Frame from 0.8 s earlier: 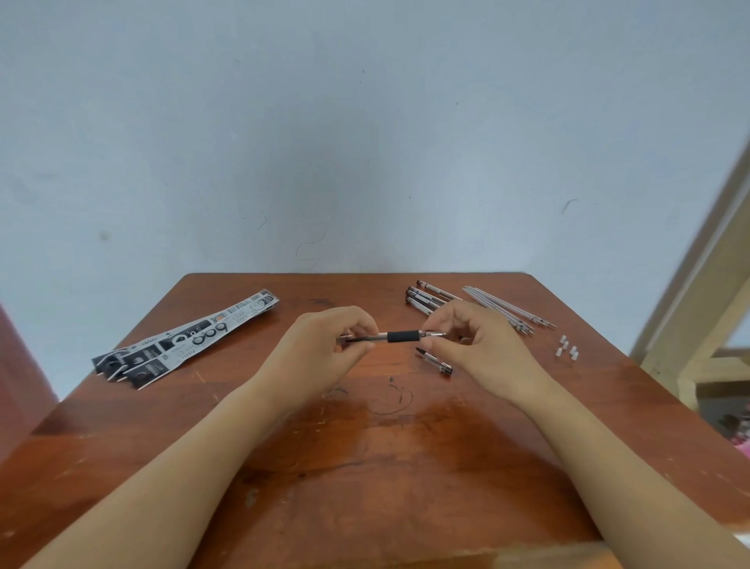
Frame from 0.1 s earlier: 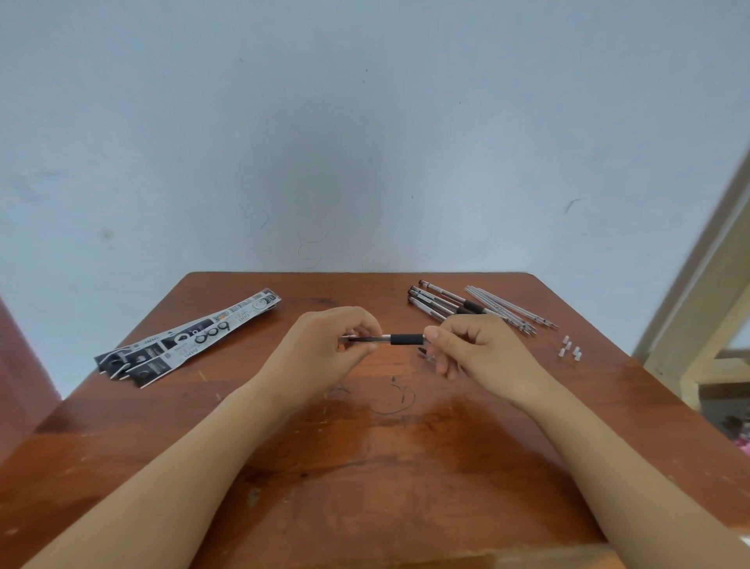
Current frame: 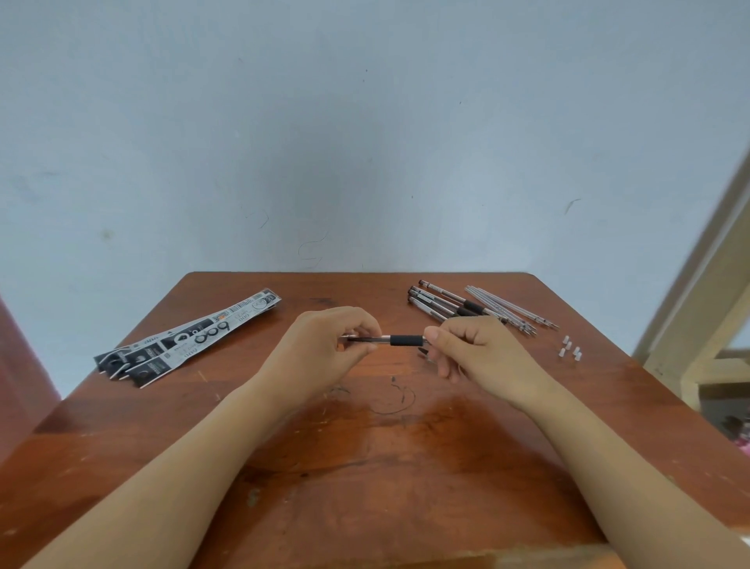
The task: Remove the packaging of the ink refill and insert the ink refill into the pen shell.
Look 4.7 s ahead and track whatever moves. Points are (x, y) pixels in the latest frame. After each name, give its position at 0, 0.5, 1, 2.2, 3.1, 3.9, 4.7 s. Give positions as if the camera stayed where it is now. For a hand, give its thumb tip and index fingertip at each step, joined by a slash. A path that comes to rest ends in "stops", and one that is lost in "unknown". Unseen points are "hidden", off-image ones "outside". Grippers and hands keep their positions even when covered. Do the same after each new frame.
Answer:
clear gel pen with black grip: (389, 339) (389, 338) (369, 320) (376, 337) (376, 349) (377, 352) (430, 316)
clear pen cap with black clip: (434, 360) (434, 360) (438, 362) (426, 337) (423, 350) (425, 353) hidden
left hand: (374, 343)/(382, 336) (379, 340)/(376, 340) (357, 325)/(364, 320) (365, 339)/(372, 336) (363, 349)/(375, 341) (366, 355)/(382, 349) (363, 323)/(359, 299)
right hand: (421, 325)/(429, 357) (423, 322)/(442, 370) (426, 341)/(433, 341) (420, 335)/(412, 326) (416, 350)/(408, 344) (415, 354)/(405, 343) (448, 319)/(442, 312)

